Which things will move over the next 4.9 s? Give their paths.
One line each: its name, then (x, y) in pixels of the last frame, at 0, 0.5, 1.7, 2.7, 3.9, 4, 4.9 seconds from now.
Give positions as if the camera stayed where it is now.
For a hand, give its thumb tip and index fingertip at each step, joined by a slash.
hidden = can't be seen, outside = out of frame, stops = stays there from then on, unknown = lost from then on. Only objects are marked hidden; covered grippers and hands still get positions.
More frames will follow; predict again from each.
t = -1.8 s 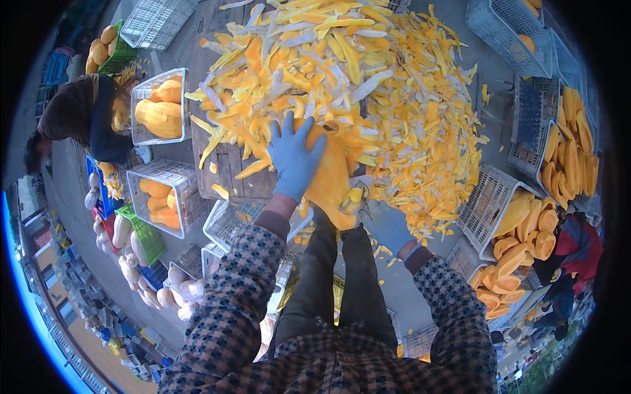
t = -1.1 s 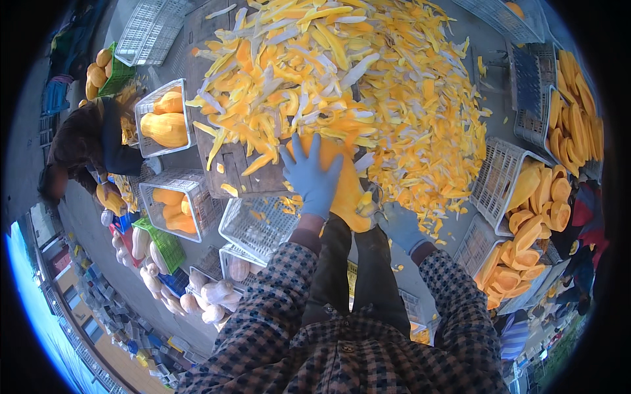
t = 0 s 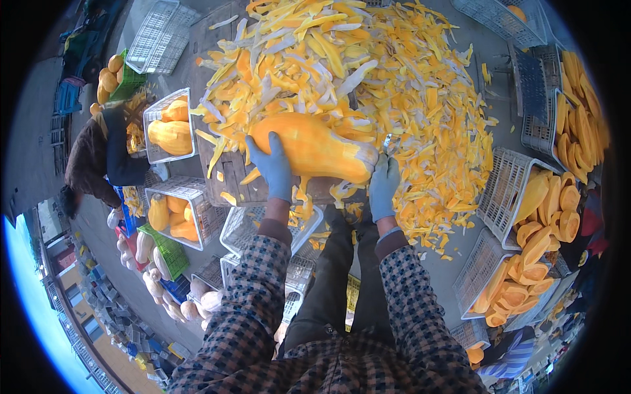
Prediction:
peeled orange squash: (310, 148) (323, 176) (353, 173) (353, 167) (341, 176) (338, 175) (320, 178)
metal peeler: (386, 145) (387, 178) (401, 205) (365, 200) (411, 224) (409, 224) (364, 221)
left hand: (272, 134)/(249, 137) (296, 165)/(281, 148) (326, 146)/(325, 137) (323, 137)/(322, 127) (318, 139)/(317, 126) stops
right hand: (384, 154)/(378, 160) (382, 182)/(385, 183) (404, 222)/(415, 219) (377, 219)/(389, 214) (400, 226)/(410, 224) (405, 228)/(414, 226) (382, 234)/(391, 229)

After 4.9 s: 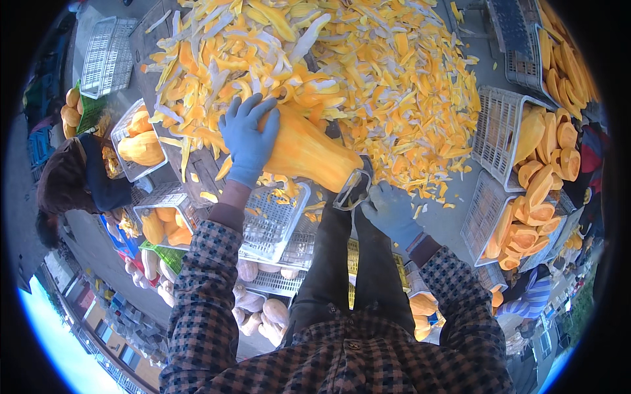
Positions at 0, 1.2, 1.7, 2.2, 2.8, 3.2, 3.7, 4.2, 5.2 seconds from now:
peeled orange squash: (301, 150) (309, 146) outside stops
metal peeler: (353, 189) (388, 157) hidden (514, 124) (361, 225) (305, 263) (270, 271) (260, 264) (259, 256)
long tan-skinned squash: hidden hidden hidden (244, 269) (244, 269) (244, 269) (244, 269) (243, 263) (266, 255)
left hand: (276, 115)/(272, 103) (242, 117)/(256, 114) unknown
right hand: (375, 200)/(384, 192) (387, 145)/(383, 144) unknown

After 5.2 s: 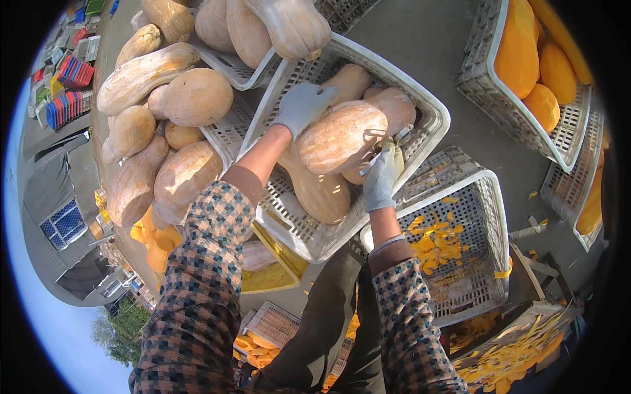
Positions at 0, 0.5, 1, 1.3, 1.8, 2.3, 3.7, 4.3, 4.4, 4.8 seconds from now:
metal peeler: (374, 158) (326, 183) (469, 356) (474, 373) (467, 375) (418, 387) (416, 386) (422, 382) (463, 369) (427, 387)
long tan-skinned squash: (350, 133) (306, 203) (438, 328) (466, 350) (461, 345) (458, 345) (460, 346) (463, 345) stops
left hand: (343, 92)/(332, 96) (293, 194)/(312, 188) (445, 327)/(446, 312) (472, 369)/(480, 341) (494, 363)/(508, 345) (493, 361)/(504, 347) (495, 360)/(503, 347) (497, 358)/(506, 345) stops
right hand: (383, 142)/(375, 144) (330, 210)/(339, 199) (457, 366)/(458, 357) (474, 375)/(472, 368) (462, 380)/(458, 375) (416, 390)/(413, 388) (410, 391)/(407, 390) (422, 385)/(416, 382) (449, 378)/(444, 373) (429, 389)/(424, 385)

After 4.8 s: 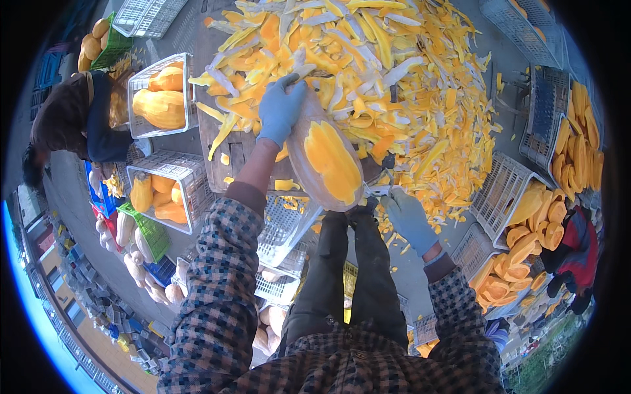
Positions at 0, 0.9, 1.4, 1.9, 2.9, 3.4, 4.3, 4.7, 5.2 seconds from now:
metal peeler: (380, 192) (368, 222) (370, 208) (356, 233) (339, 215) (337, 165) (340, 225) (331, 226) (329, 214)
long tan-skinned squash: (321, 153) (317, 151) (300, 157) (305, 159) (308, 160) (297, 161) (298, 164) (298, 165) (292, 163)
left hand: (301, 85)/(293, 78) (295, 80)/(289, 75) (286, 92)/(274, 82) (305, 90)/(286, 78) (305, 87)/(284, 77) (304, 94)/(285, 80) (303, 97)/(289, 84) (302, 93)/(287, 80) (263, 102)/(249, 97)
right hand: (378, 191)/(384, 193) (358, 229)/(366, 224) (371, 227)/(373, 221) (353, 228)/(362, 225) (340, 239)/(349, 236) (340, 186)/(346, 188) (333, 236)/(341, 232) (324, 243)/(334, 238) (338, 213)/(329, 212)

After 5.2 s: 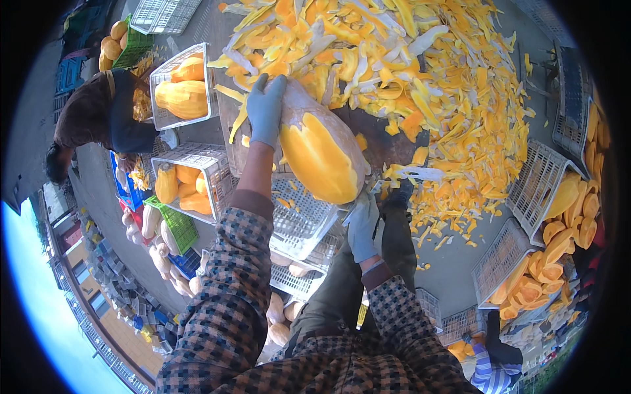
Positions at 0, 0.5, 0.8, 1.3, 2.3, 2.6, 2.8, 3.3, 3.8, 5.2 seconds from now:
metal peeler: (359, 200) (399, 133) (353, 121) (354, 133) (393, 210) (359, 137) (326, 132) (338, 144) (361, 176) (322, 157)
long tan-skinned squash: (317, 144) (343, 133) (342, 134) (342, 137) (335, 140) (325, 151) (327, 149) (331, 149) (332, 147) (320, 154)
left hand: (283, 79)/(269, 76) (298, 76)/(286, 75) (301, 78)/(288, 76) (301, 78)/(289, 76) (289, 78)/(284, 75) (288, 90)/(275, 86) (293, 88)/(279, 85) (297, 87)/(284, 84) (299, 87)/(285, 85) (284, 92)/(279, 92)
right hand: (368, 198)/(359, 198) (402, 150)/(407, 151) (377, 140)/(387, 133) (384, 155)/(392, 150) (390, 222)/(397, 215) (372, 156)/(380, 154) (353, 163)/(366, 157) (364, 176)/(373, 166) (372, 189)/(381, 181) (346, 174)/(360, 169)

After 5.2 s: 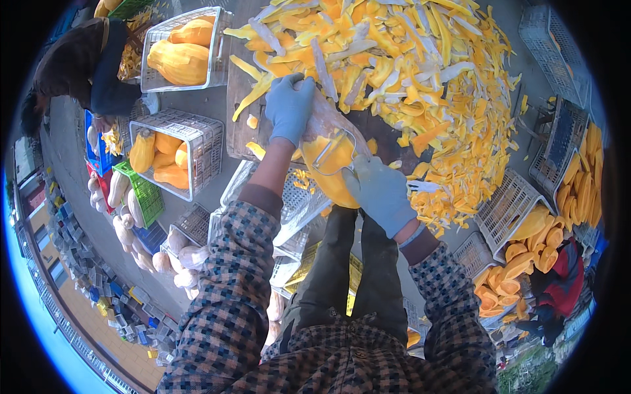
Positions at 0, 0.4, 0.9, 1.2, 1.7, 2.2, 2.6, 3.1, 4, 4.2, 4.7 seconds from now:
metal peeler: (334, 154) (358, 199) (341, 133) (390, 203) (380, 206) (368, 223) (355, 214) (347, 205) (349, 210) (333, 202) (359, 200)
long tan-skinned squash: (330, 150) (329, 151) (330, 153) (336, 150) (327, 150) (316, 156) (316, 157) (314, 156) (302, 154) (299, 154) (305, 151)
left hand: (309, 81)/(299, 79) (302, 81)/(293, 78) (308, 84)/(299, 81) (312, 82)/(303, 79) (303, 84)/(296, 80) (306, 88)/(296, 84) (303, 87)/(295, 82) (300, 84)/(291, 81) (294, 75)/(288, 72) (292, 76)/(286, 74) (290, 78)/(285, 77)
right hand: (357, 175)/(368, 172) (364, 220)/(371, 215) (355, 155)/(366, 156) (387, 206)/(391, 203) (385, 219)/(388, 219) (369, 224)/(378, 225) (357, 214)/(362, 216) (339, 220)/(351, 211) (332, 216)/(341, 216) (332, 219)/(341, 217) (353, 196)/(345, 194)

